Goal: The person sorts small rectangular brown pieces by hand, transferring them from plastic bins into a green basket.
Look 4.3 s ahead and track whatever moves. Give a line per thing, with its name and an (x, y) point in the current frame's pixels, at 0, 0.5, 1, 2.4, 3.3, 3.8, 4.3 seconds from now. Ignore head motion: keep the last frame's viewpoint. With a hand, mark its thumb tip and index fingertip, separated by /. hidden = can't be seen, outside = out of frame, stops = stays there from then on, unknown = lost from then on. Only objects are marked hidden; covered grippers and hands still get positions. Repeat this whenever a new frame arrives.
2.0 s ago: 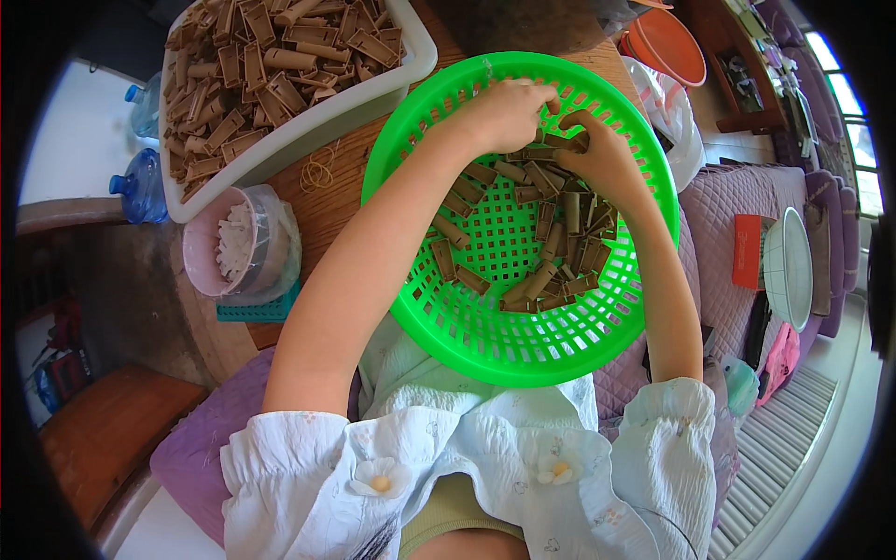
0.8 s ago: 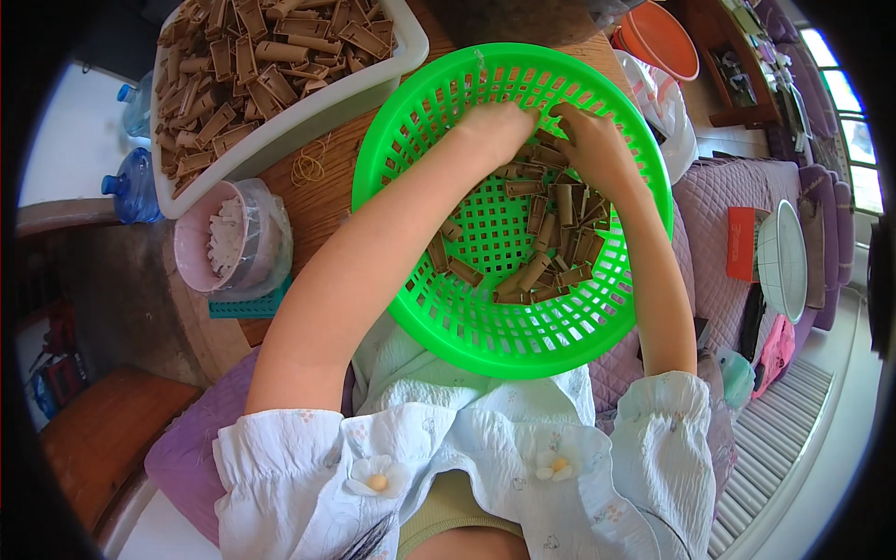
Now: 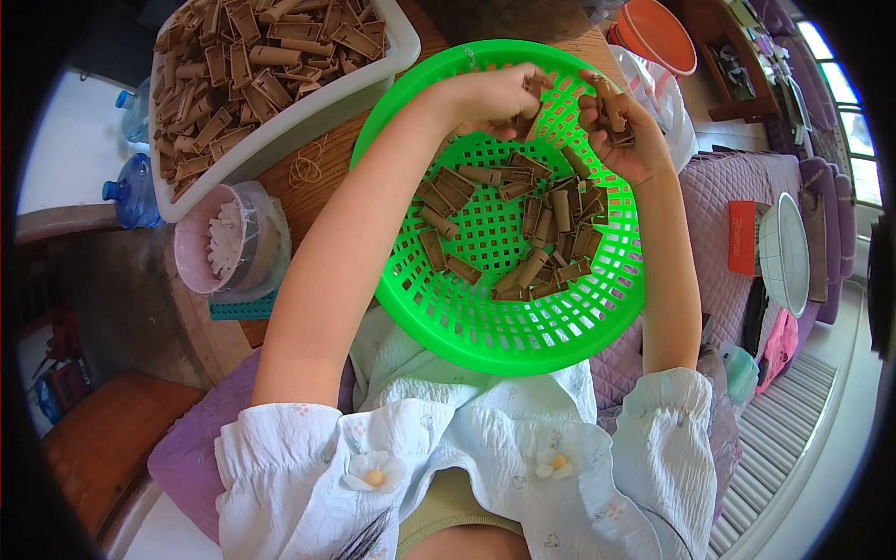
handful of brown pieces: (529, 106) (527, 89) (522, 78) hidden hidden hidden hidden
handful of brown pieces: (612, 112) (603, 103) (532, 156) (592, 124) (441, 84) hidden hidden
left hand: (529, 117)/(540, 90) (538, 87)/(560, 70) (529, 50)/(543, 64) (507, 143)/(497, 125) (245, 67)/(211, 65) (93, 188)/(106, 168) (129, 145)/(136, 122)
right hand: (601, 99)/(576, 79) (617, 86)/(594, 57) (533, 167)/(526, 139) (607, 116)/(579, 95) (434, 83)/(424, 63) (181, 68)/(190, 34) (202, 21)/outside

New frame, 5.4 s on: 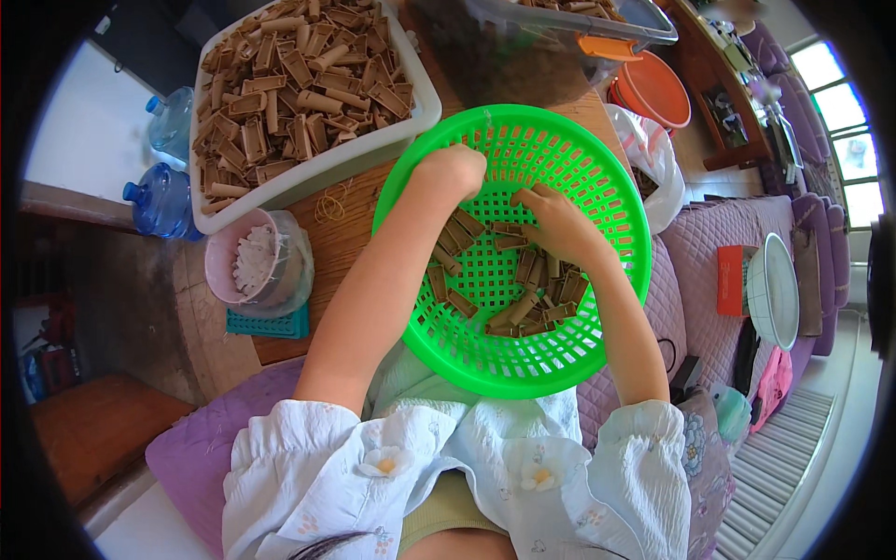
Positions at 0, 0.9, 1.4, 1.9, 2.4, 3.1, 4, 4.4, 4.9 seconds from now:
handful of brown pieces: hidden hidden (567, 200) (525, 265) (543, 196) (551, 202) (575, 176) stops
left hand: (443, 201)/(464, 180) (466, 207)/(479, 197) (513, 249)/(495, 227) (495, 187)/(512, 178) (491, 196)/(494, 175) (463, 216)/(459, 194) (496, 223)/(489, 173) (456, 241)/(467, 207) (443, 244)/(465, 207)
right hand: (522, 231)/(520, 203) (539, 202)/(536, 184) (556, 208)/(559, 203) (531, 271)/(517, 265) (535, 209)/(527, 189) (537, 211)/(537, 203) (556, 181)/(557, 176) stops

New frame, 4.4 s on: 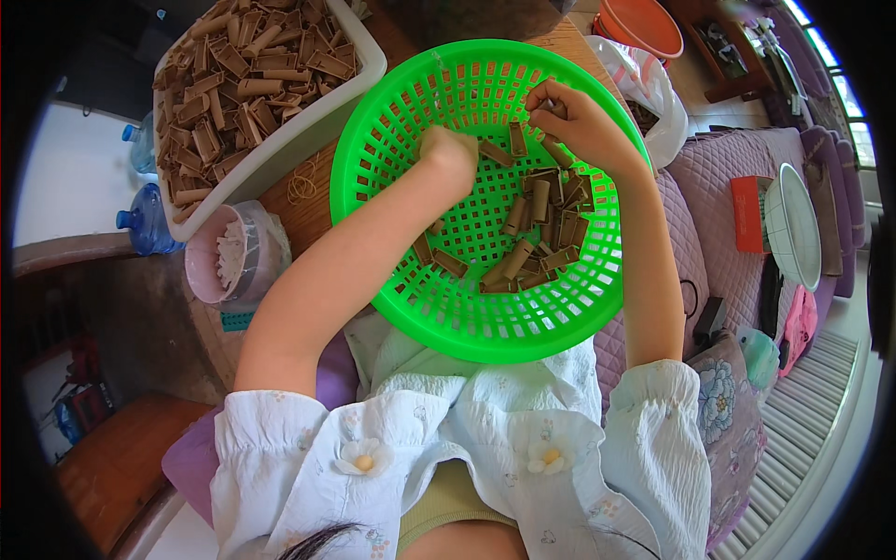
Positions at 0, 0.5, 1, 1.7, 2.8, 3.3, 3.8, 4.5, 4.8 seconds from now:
handful of brown pieces: hidden hidden hidden hidden (499, 177) (519, 172) (512, 87) (504, 78) (502, 72)
handful of brown pieces: (553, 109) (553, 109) (555, 107) (561, 106) (583, 113) (602, 94) (559, 215) (563, 120) (553, 134)
left hand: (439, 197)/(448, 160) (425, 203)/(445, 160) (426, 214)/(454, 152) (501, 206)/(515, 150) (493, 181)/(522, 153) (503, 167)/(510, 158) (503, 96)/(507, 82) (522, 100)/(506, 88) (529, 93)/(511, 83)
right hand: (532, 115)/(530, 111) (534, 117)/(529, 109) (539, 116)/(532, 108) (543, 111)/(537, 103) (575, 77)/(553, 75) (639, 56)/(579, 44) (566, 225)/(550, 224) (552, 122)/(548, 104) (542, 144)/(539, 123)

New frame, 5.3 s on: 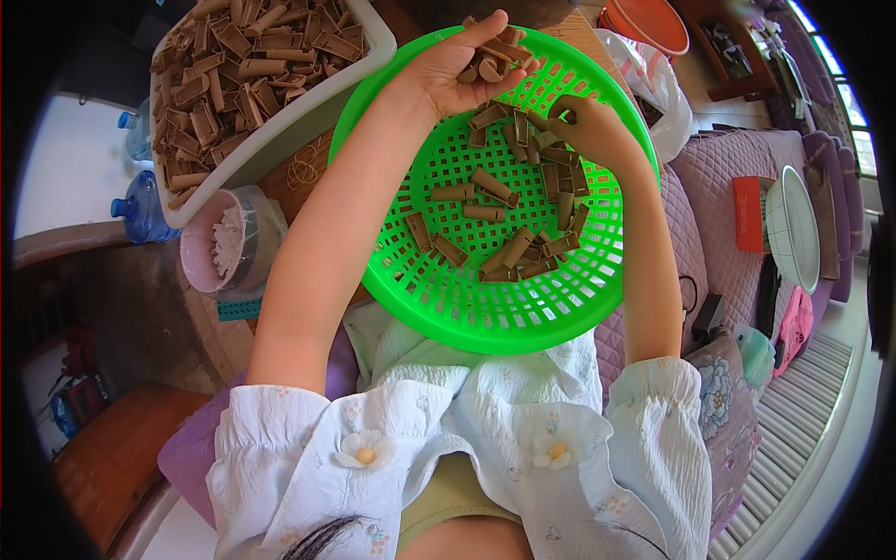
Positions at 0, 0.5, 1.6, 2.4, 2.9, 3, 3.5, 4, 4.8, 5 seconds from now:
handful of brown pieces: (494, 56) (493, 50) (496, 111) (476, 44) hidden hidden hidden hidden hidden hidden
handful of brown pieces: (567, 118) (567, 112) (547, 124) (588, 91) (335, 23) (388, 17) (621, 101) (599, 132) (497, 147) (541, 105)
handful of brown pieces: hidden hidden hidden hidden hidden hidden hidden (513, 152) (496, 69) (505, 63)
left hand: (505, 18)/(519, 40) outside/(517, 21) (470, 146)/(481, 131) (443, 93)/(468, 44) outside outside (474, 163)/(456, 129) (493, 140)/(491, 119) (510, 78)/(493, 77) (519, 76)/(506, 74)
right hand: (546, 125)/(553, 118) (542, 116)/(550, 108) (544, 132)/(524, 118) (568, 54)/(524, 19) outside (321, 1)/outside (617, 57)/(597, 50) (573, 97)/(557, 94) (499, 152)/(490, 112) (520, 118)/(519, 90)

